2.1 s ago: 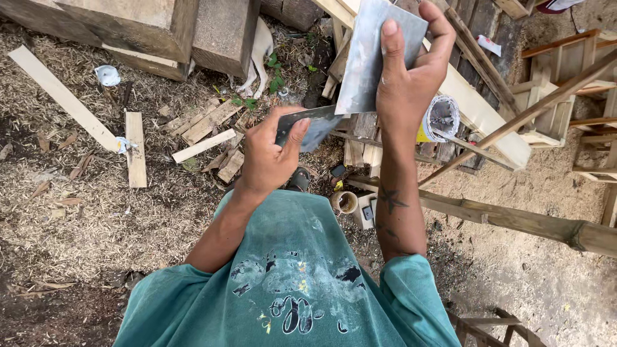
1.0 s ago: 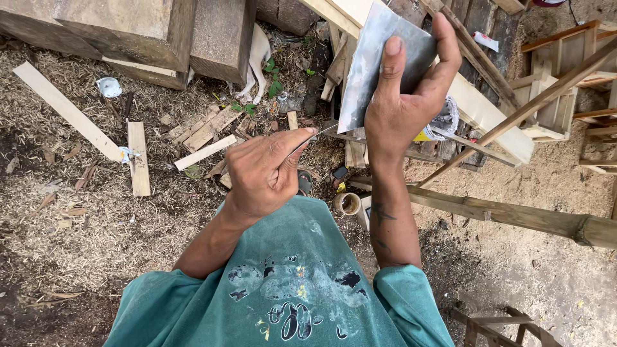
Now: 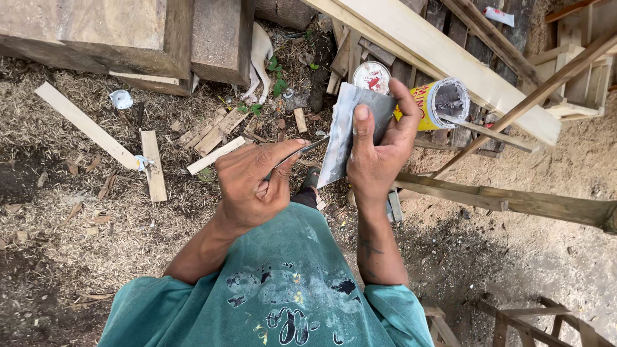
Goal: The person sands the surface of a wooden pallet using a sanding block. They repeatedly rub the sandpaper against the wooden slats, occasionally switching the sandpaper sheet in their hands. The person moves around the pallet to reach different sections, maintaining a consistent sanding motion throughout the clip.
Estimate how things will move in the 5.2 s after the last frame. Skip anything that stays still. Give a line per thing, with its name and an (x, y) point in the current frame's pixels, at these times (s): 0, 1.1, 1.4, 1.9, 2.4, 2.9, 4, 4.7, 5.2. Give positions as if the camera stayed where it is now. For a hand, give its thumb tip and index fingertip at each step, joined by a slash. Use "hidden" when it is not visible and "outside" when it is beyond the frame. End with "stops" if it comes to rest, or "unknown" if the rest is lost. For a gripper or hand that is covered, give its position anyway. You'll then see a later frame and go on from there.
large metal scraper plate: (299, 154) (299, 109) (289, 129) (323, 134) (360, 163) (342, 174) (285, 136) (310, 108) (288, 85)
small metal scraper plate: (355, 131) (386, 133) (418, 143) (447, 107) (454, 114) (423, 87) (381, 136) (322, 159) (378, 107)
left hand: (295, 153)/(300, 138) (291, 107)/(288, 98) (280, 121)/(278, 115) (316, 127)/(313, 120) (332, 176)/(347, 158) (312, 188)/(331, 165) (297, 131)/(289, 133) (307, 105)/(309, 95) (296, 119)/(310, 111)
right hand: (362, 108)/(395, 84) (399, 155)/(399, 155) (409, 174)/(416, 170) (456, 145)/(491, 112) (495, 98)/(502, 60) (455, 72)/(493, 52) (326, 149)/(356, 135) (316, 137)/(360, 105) (383, 100)/(394, 89)

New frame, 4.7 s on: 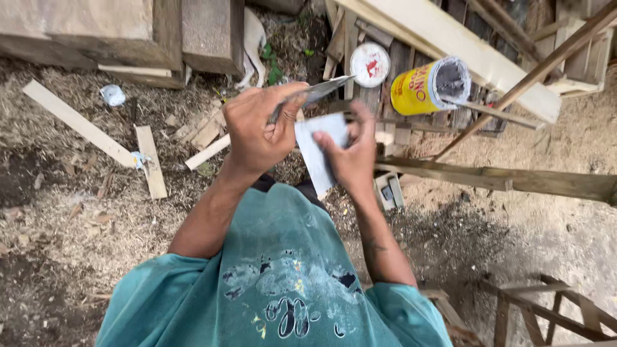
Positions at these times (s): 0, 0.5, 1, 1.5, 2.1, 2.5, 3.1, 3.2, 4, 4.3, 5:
large metal scraper plate: (310, 95) (285, 74) (280, 59) (262, 108) (174, 245) (191, 238) (321, 126) (321, 118) (348, 86) (357, 75) (391, 70)
small metal scraper plate: (323, 149) (379, 92) (341, 116) (352, 128) (377, 132) (370, 154) (363, 134) (370, 117) (357, 64) (376, 56) (413, 52)
wooden stirring stick: (492, 112) (492, 112) (492, 112) (492, 112) (492, 112) (492, 112) (492, 112) (492, 112) (492, 112) (482, 112) (471, 128)
left hand: (306, 93)/(309, 82) (295, 108)/(310, 99) (299, 107)/(309, 94) (270, 128)/(274, 122) (178, 231)/(164, 245) (188, 225)/(180, 237) (309, 106)/(305, 103) (314, 104)/(318, 107) (343, 77)/(339, 73) (355, 58)/(351, 57) (388, 54)/(389, 58)
right hand: (316, 127)/(360, 92) (384, 85)/(395, 73) (349, 132)/(343, 117) (356, 131)/(360, 123) (382, 131)/(385, 128) (374, 153)/(376, 151) (378, 126)/(374, 124) (385, 122)/(383, 119) (420, 118)/(417, 117) (466, 103)/(453, 106) (473, 145)/(457, 140)

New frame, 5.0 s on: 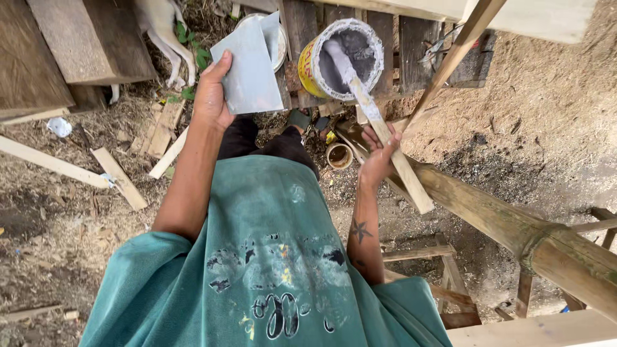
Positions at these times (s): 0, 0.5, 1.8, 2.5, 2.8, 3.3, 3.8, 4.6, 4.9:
large metal scraper plate: (248, 71) (267, 33) (311, 21) (310, 20) (310, 5) (267, 20) (245, 18) (335, 24) (325, 17)
small metal scraper plate: (271, 35) (295, 16) hidden hidden hidden outside hidden hidden hidden
wooden stirring stick: (378, 123) (412, 166) (326, 184) (319, 194) (311, 199) (388, 139) (383, 129) (399, 171) (417, 172)
left hand: (228, 55)/(242, 53) (250, 10)/(262, 16) outside/(289, 10) outside/(299, 12) outside/(304, 2) outside/(265, 2) (221, 1)/(238, 5) outside/(326, 21) outside/(322, 3)
right hand: (398, 136)/(387, 124) (442, 199)/(425, 179) (326, 211)/(329, 193) (339, 230)/(319, 203) (328, 252)/(325, 229) (378, 122)/(386, 109) (397, 132)/(396, 126) (430, 205)/(426, 188) (455, 227)/(450, 204)

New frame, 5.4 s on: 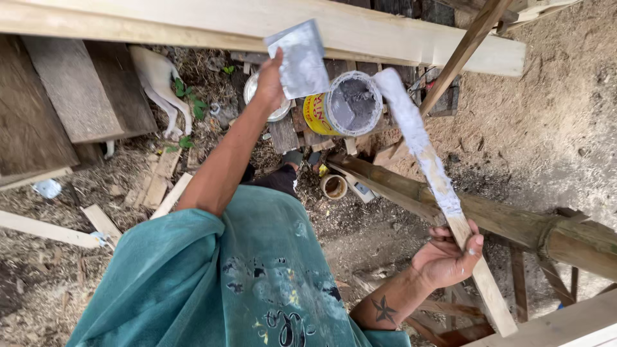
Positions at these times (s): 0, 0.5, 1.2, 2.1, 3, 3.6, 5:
large metal scraper plate: (299, 62) (217, 102) (207, 157) (211, 164) (209, 148) (208, 156) (201, 208)
small metal scraper plate: (308, 35) (234, 71) (298, 128) (288, 119) (296, 131) (290, 132) (288, 121)
wooden stirring stick: (444, 195) (387, 133) stops
left hand: (279, 46)/(283, 53) (195, 91)/(212, 88) (189, 144)/(203, 145) (192, 151)/(204, 151) (189, 135)/(203, 135) (188, 146)/(202, 144) (182, 204)/(191, 199)
right hand: (480, 240)/(467, 223) (305, 135)/(307, 129) (292, 124)/(299, 123) (288, 121)/(298, 113) (293, 124)/(298, 122) (287, 124)/(291, 120) (287, 114)/(290, 111)

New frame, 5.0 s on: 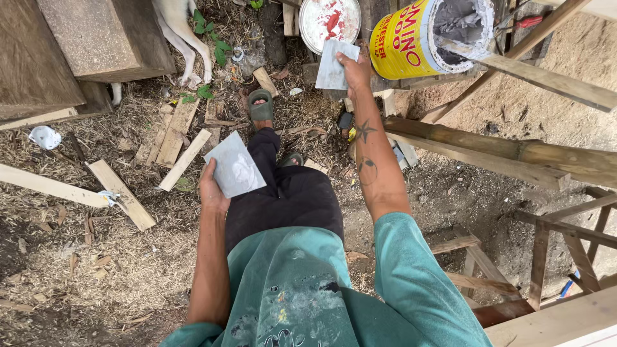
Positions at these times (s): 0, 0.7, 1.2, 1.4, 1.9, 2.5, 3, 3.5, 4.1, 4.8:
large metal scraper plate: (234, 166) (358, 129) (474, 198) (479, 223) (520, 276) outside outside outside outside outside
small metal scraper plate: (336, 66) (449, 188) (511, 264) (525, 291) outside outside outside outside outside outside
left hand: (213, 160)/(222, 154) (327, 98)/(347, 96) (495, 157)/(482, 165) (516, 187)/(488, 188) (557, 255)/(522, 256) outside/(589, 345) outside outside outside outside
right hand: (338, 55)/(340, 54) (492, 226)/(476, 202) (534, 314)/(519, 268) (546, 343)/(534, 293) outside outside outside outside outside outside

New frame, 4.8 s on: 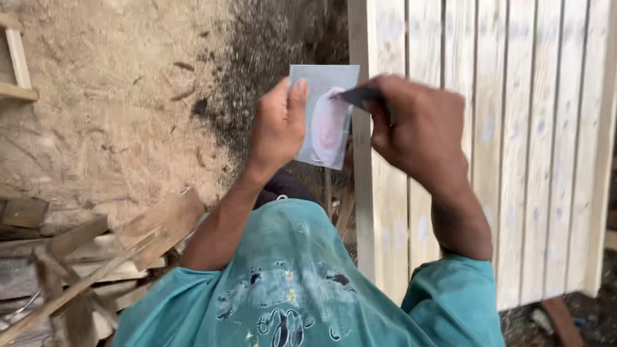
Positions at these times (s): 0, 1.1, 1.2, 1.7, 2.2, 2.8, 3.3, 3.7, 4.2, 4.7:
large metal scraper plate: (323, 115) outside outside outside outside outside outside outside outside outside
small metal scraper plate: (360, 96) outside outside outside outside outside outside outside outside outside
left hand: (303, 81)/(310, 92) outside outside outside outside outside outside outside outside outside
right hand: (362, 105)/(364, 102) outside outside outside outside outside outside outside outside outside

